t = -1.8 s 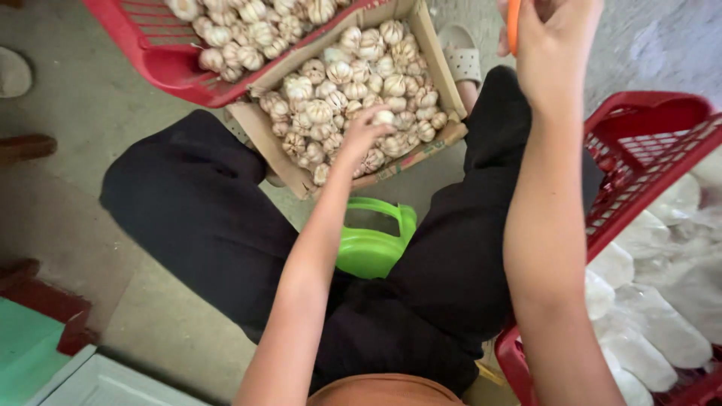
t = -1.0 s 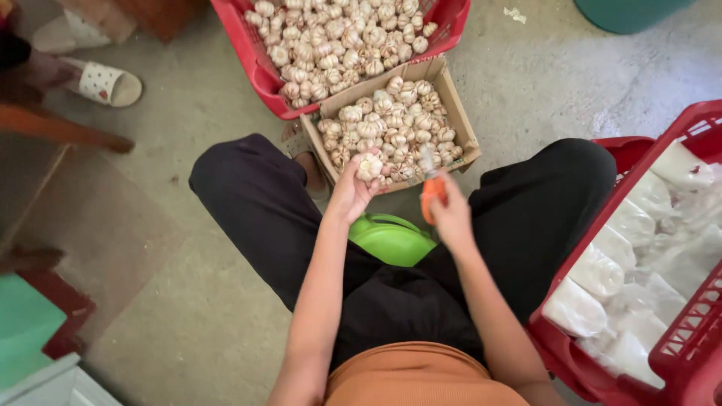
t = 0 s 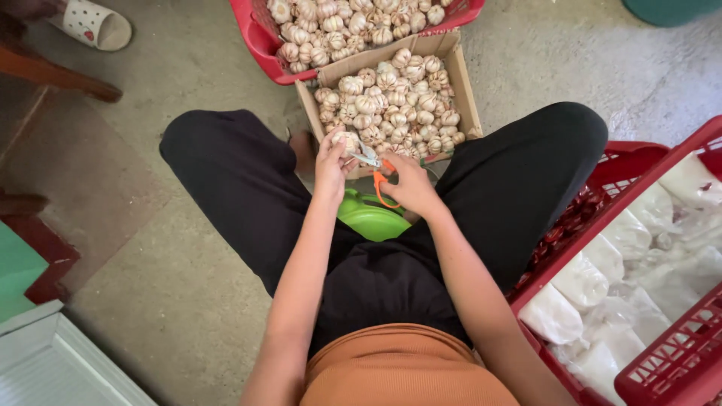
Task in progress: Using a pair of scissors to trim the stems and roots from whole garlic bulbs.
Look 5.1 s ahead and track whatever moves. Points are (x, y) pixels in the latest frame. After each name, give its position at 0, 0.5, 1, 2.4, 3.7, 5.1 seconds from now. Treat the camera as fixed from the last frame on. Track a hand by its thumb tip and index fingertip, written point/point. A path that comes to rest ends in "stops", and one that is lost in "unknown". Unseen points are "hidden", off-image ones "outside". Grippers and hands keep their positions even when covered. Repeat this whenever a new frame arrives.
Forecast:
orange-handled scissors: (379, 170) (390, 168) (392, 155) (379, 151) (386, 138) (390, 144)
garlic bulb: (345, 143) (358, 138) (366, 135) (357, 139) (351, 126) (358, 128)
left hand: (341, 140)/(341, 128) (358, 136)/(359, 123) (359, 129)/(366, 117) (351, 131)/(351, 120) (346, 120)/(349, 107) (353, 124)/(354, 107)
right hand: (384, 184)/(385, 154) (385, 181)/(393, 155) (395, 167)/(398, 142) (389, 158)/(387, 143) (384, 154)/(398, 130) (393, 155)/(392, 132)

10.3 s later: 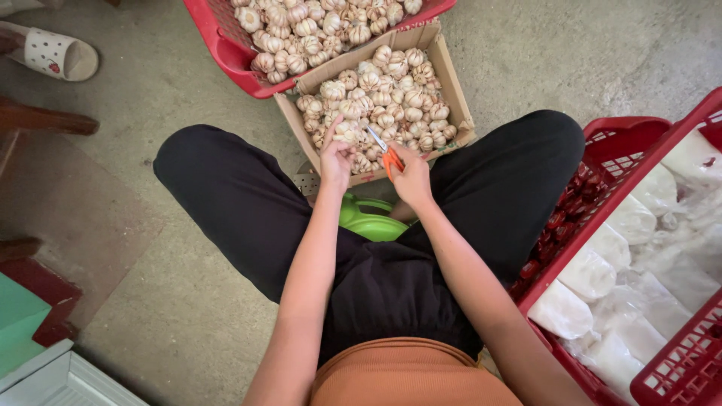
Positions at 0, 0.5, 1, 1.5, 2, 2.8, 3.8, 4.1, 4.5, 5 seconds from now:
orange-handled scissors: (387, 151) (376, 162) (377, 158) stops
left hand: (345, 145)/(340, 114) (346, 141)/(343, 114) (347, 140)/(352, 116) (352, 139)/(353, 117) (356, 137)/(354, 116) stops
right hand: (391, 163)/(389, 142) (381, 175)/(376, 148) (382, 172)/(377, 145) stops

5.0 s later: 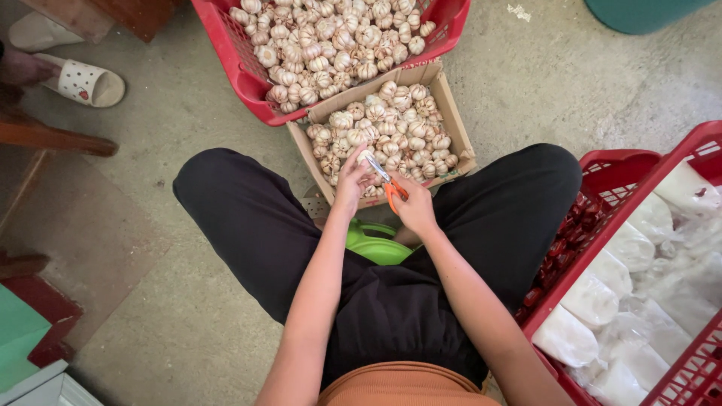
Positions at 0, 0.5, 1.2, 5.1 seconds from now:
orange-handled scissors: (387, 182) (386, 182) (387, 181) (428, 177)
left hand: (367, 162)/(363, 144) (365, 162)/(364, 144) (366, 162)/(365, 144) (465, 313)/(453, 293)
right hand: (394, 195)/(391, 172) (393, 194)/(389, 172) (394, 193)/(392, 171) (421, 185)/(421, 171)

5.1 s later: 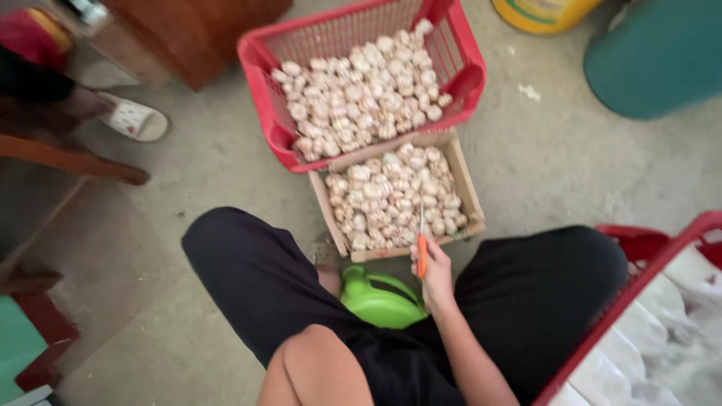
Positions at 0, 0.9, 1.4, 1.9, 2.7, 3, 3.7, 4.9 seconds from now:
orange-handled scissors: (422, 239) (565, 195) (571, 204) (569, 203) (557, 194) (552, 191) (385, 240) (384, 239)
white garlic bulb: hidden hidden (386, 254) (386, 254) (404, 244) (400, 224) (343, 201) (348, 206)
left hand: (449, 381)/(438, 359) (372, 232)/(340, 221) (386, 211)/(388, 215) (392, 253)/(380, 246) (413, 248)/(399, 236) (406, 226)/(405, 217) (344, 207)/(346, 188) (346, 208)/(354, 194)
right hand: (414, 247)/(415, 233) (553, 206)/(561, 185) (558, 208)/(567, 190) (555, 208)/(566, 191) (543, 202)/(554, 184) (535, 200)/(546, 180) (393, 255)/(389, 224) (393, 249)/(384, 226)

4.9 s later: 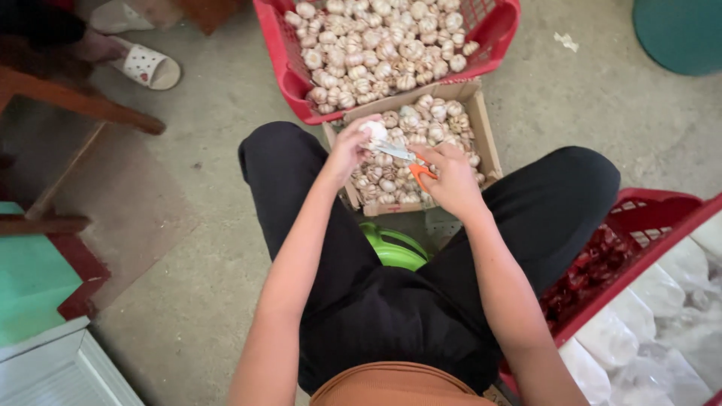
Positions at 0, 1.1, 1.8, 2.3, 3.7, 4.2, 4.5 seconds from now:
white garlic bulb: (372, 134) (364, 148) (368, 152) stops
left hand: (372, 131)/(380, 118) (361, 136)/(376, 138) (367, 136)/(384, 140) (368, 135)/(386, 139) stops
right hand: (418, 171)/(412, 147) (423, 173)/(416, 150) (431, 172)/(419, 145) stops

